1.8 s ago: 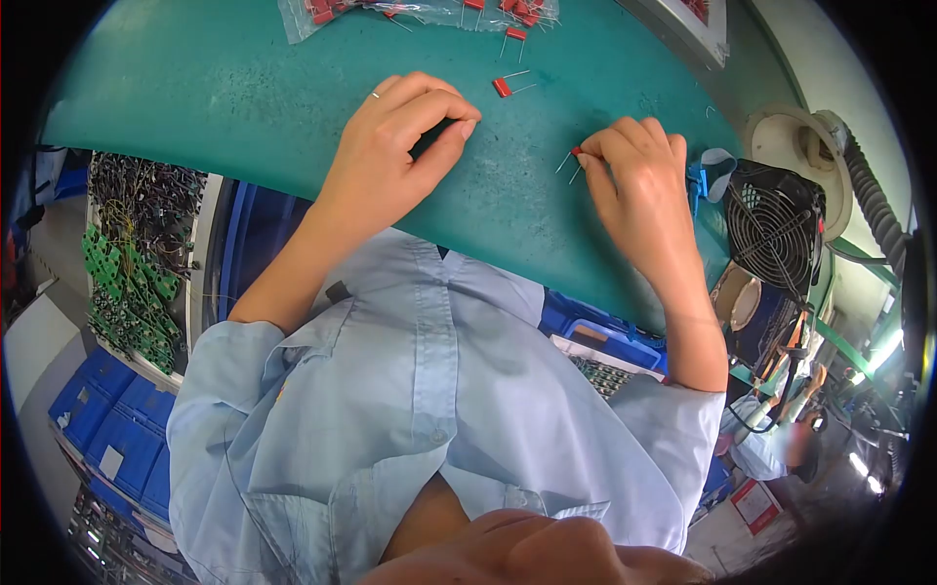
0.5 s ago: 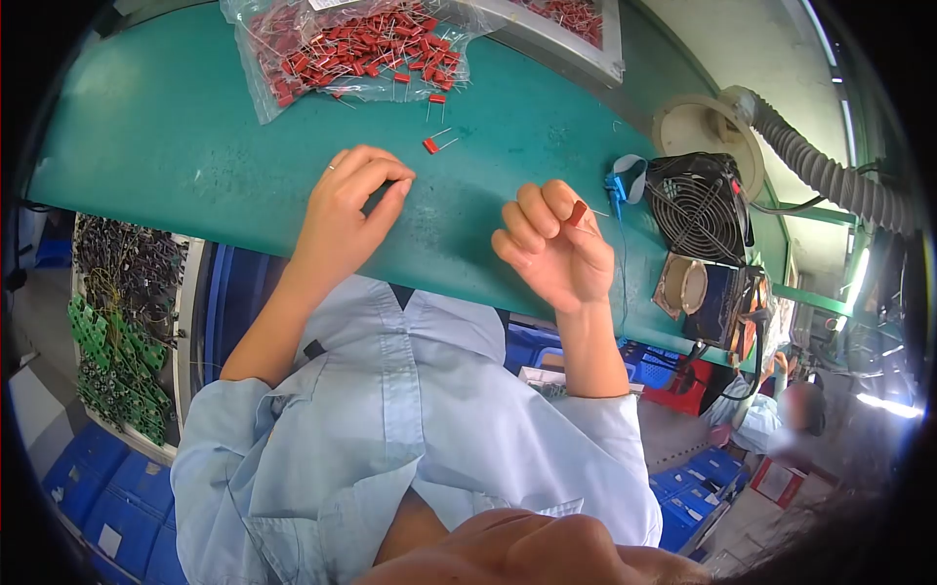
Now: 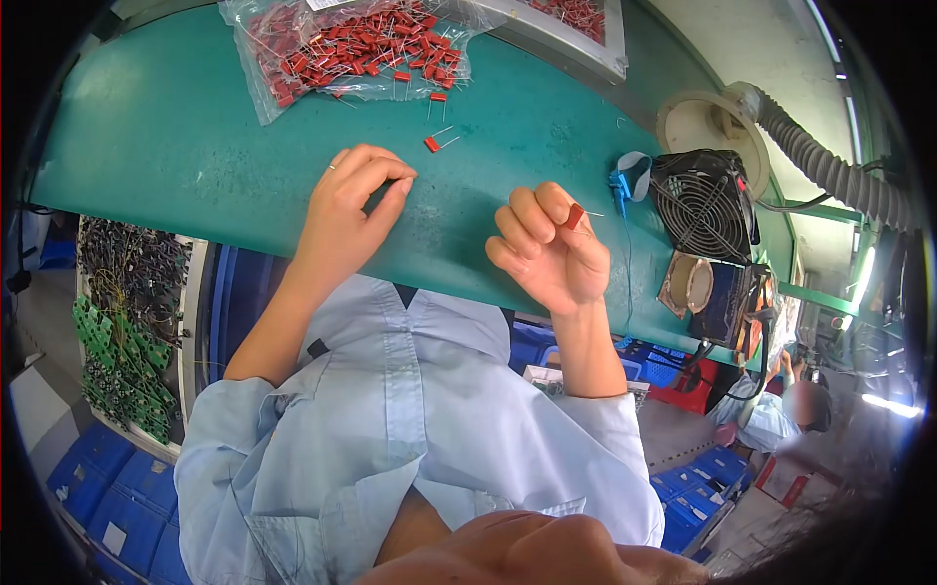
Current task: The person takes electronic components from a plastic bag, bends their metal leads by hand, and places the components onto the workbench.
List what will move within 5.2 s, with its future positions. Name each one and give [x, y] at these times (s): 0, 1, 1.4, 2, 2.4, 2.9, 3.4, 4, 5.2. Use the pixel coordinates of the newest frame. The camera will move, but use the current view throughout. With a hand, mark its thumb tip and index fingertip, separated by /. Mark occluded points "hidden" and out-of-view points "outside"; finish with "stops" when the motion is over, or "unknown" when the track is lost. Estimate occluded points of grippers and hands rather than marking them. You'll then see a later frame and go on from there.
red capacitor with two leads: [432, 143] [432, 143] [427, 145] [456, 186] [472, 200] [428, 186] [415, 177] [480, 186] [555, 200]
left hand: [404, 184]/[405, 178] [396, 185]/[401, 176] [396, 184]/[401, 176] [418, 207]/[418, 211] [431, 212]/[433, 237] [416, 187]/[418, 190] [374, 161]/[380, 159] [376, 168]/[382, 166] [381, 169]/[381, 169]
right hand: [581, 212]/[566, 230] [509, 81]/[513, 80] [427, 153]/[442, 144] [457, 188]/[455, 183] [468, 216]/[465, 194] [492, 183]/[494, 186] [437, 192]/[439, 179] [488, 186]/[498, 186] [565, 200]/[553, 215]

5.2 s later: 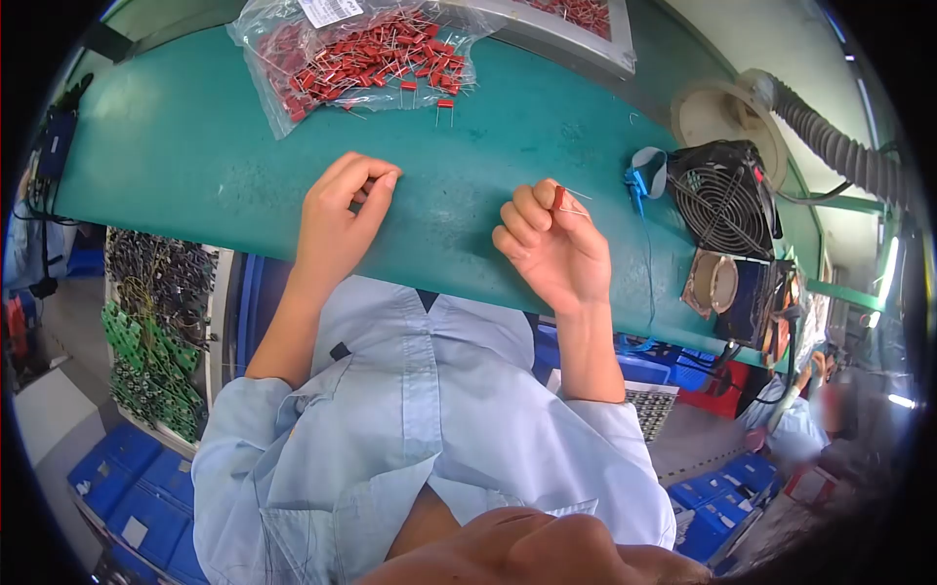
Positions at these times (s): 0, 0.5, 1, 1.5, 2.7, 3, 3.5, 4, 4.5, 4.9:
red capacitor with two leads: [558, 199] [566, 227] [557, 229] [588, 15] hidden hidden hidden hidden hidden hidden
red capacitor with two leads: [445, 104] [445, 104] [445, 104] [445, 104] [507, 184] [506, 184] [504, 186] [588, 34] [586, 59] hidden
left hand: [389, 176]/[390, 176] [390, 176]/[391, 176] [390, 177]/[391, 177] [386, 181]/[390, 176] [408, 82]/[407, 72] [406, 90]/[406, 80] [404, 92]/[402, 84] [405, 93]/[394, 84] [394, 95]/[399, 85] [415, 110]/[416, 90]
right hand: [568, 198]/[557, 214] [576, 223]/[557, 242] [567, 221]/[551, 243] [590, 4]/[585, 6] [511, 181]/[514, 179] [512, 183]/[519, 181] [509, 193]/[512, 190] [582, 16]/[583, 22] [604, 56]/[588, 50] [537, 82]/[519, 72]

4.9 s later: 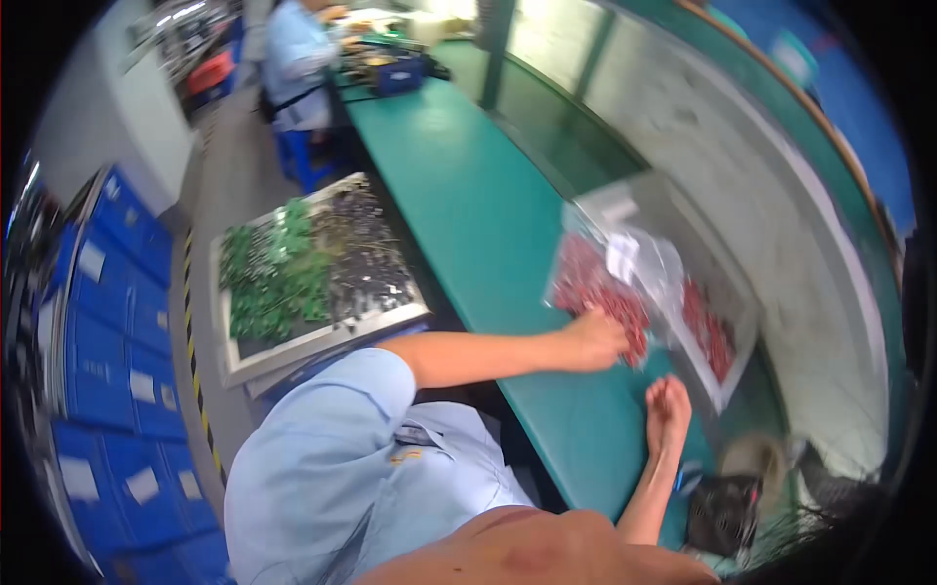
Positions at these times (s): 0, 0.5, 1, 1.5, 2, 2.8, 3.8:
left hand: [610, 360]/[618, 350] [617, 360]/[618, 351] [617, 357]/[616, 351] [613, 361]/[616, 353] [617, 363]/[617, 356] [617, 372]/[626, 368] [616, 388]/[625, 386]
right hand: [672, 389]/[667, 378] [667, 388]/[669, 384] [664, 389]/[665, 384] [659, 388]/[661, 383] [655, 388]/[657, 383] [652, 399]/[653, 398] [656, 385]/[652, 379]

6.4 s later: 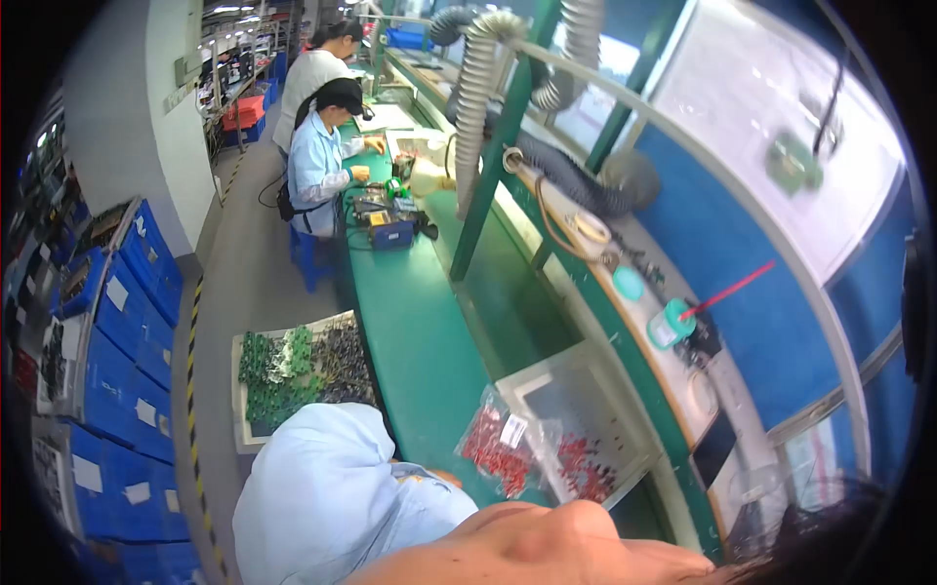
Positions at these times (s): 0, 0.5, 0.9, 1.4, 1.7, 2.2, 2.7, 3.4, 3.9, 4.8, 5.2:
red capacitor with two leads: hidden hidden hidden hidden hidden [448, 522] [467, 537] [497, 530] [492, 524] [544, 509] hidden
right hand: [509, 506]/[507, 505] [513, 499]/[511, 500] [513, 507]/[512, 508] [505, 515]/[509, 513] [499, 516]/[505, 514] [508, 512]/[517, 503] [467, 543]/[470, 536] [497, 532]/[498, 533] [494, 526]/[497, 530] [542, 512]/[546, 512] [487, 498]/[494, 496]

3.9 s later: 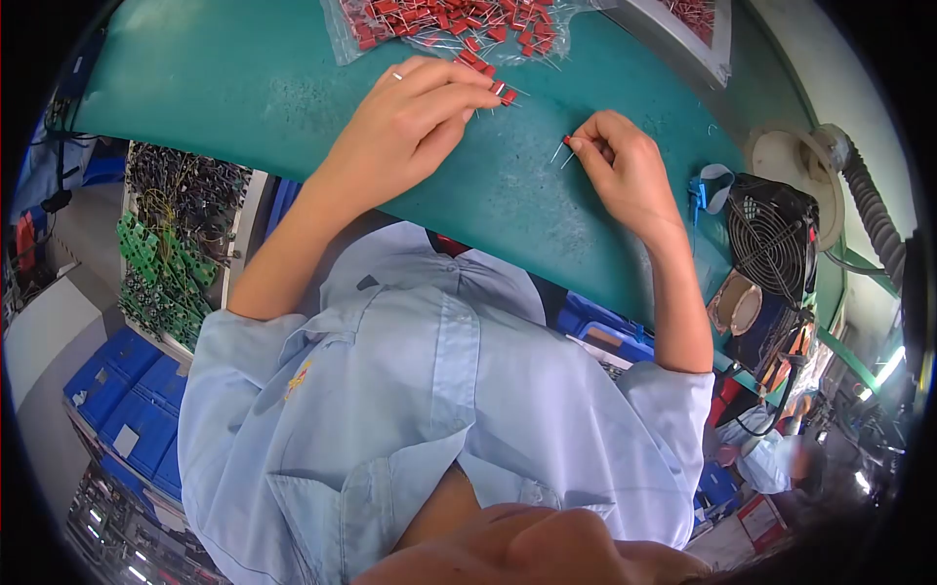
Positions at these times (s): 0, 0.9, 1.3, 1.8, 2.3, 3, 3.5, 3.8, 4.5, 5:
red capacitor with two leads: [568, 140] [653, 46] hidden hidden hidden hidden hidden hidden hidden hidden
red capacitor with two leads: hidden hidden hidden [584, 119] [616, 155] [585, 154] [579, 149] [574, 149] hidden hidden
left hand: [459, 108]/[489, 100] [475, 99]/[491, 81] [456, 93]/[475, 77] outside/[508, 581] outside/[516, 576] [469, 221]/[494, 158] [458, 192]/[476, 161] [455, 195]/[471, 168] [451, 189]/[463, 167] [450, 187]/[463, 168]
right hand: [578, 143]/[589, 148] [656, 57]/[660, 53] [507, 87]/[517, 70] [587, 122]/[579, 106] [623, 151]/[625, 149] [590, 156]/[594, 157] [585, 154]/[596, 155] [580, 161]/[590, 164] [654, 21]/outside [572, 68]/[580, 51]

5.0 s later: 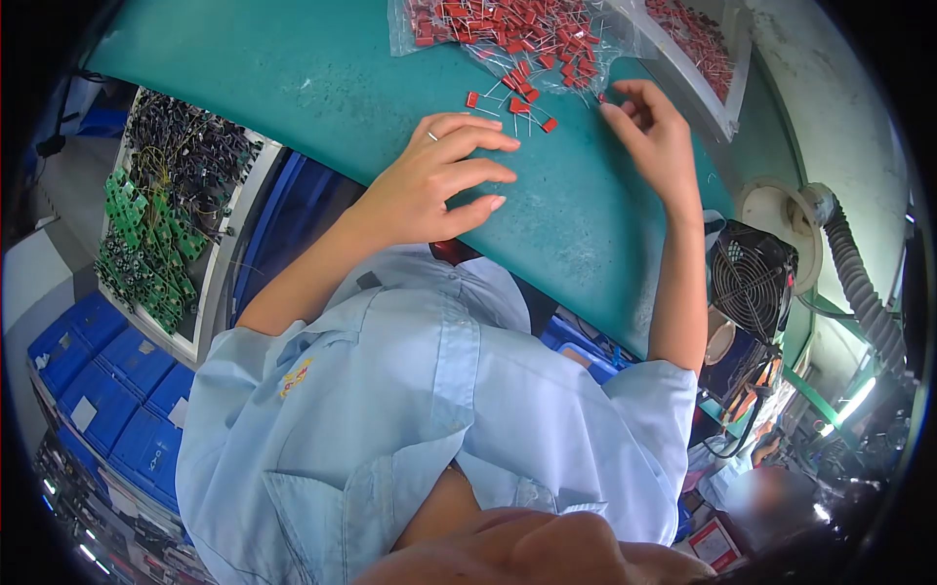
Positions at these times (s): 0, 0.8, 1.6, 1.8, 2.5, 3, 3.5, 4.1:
red capacitor with two leads: [549, 124] hidden [598, 186] [596, 184] [592, 184] hidden hidden hidden
red capacitor with two leads: [514, 105] [514, 105] [514, 105] [514, 105] [514, 105] [514, 105] [512, 99] [603, 183]
left hand: [485, 198]/[502, 182] [343, 556]/[474, 551] [479, 416]/[569, 338] [503, 270]/[545, 221] [491, 230]/[513, 197] [488, 223]/[507, 200] stops
right hand: [609, 108]/[618, 94] [545, 126]/[568, 121] [603, 188]/[605, 190] [602, 187]/[610, 193] [600, 199]/[605, 196] [734, 78]/[737, 76] [533, 96]/[543, 88] [605, 188]/[606, 183]

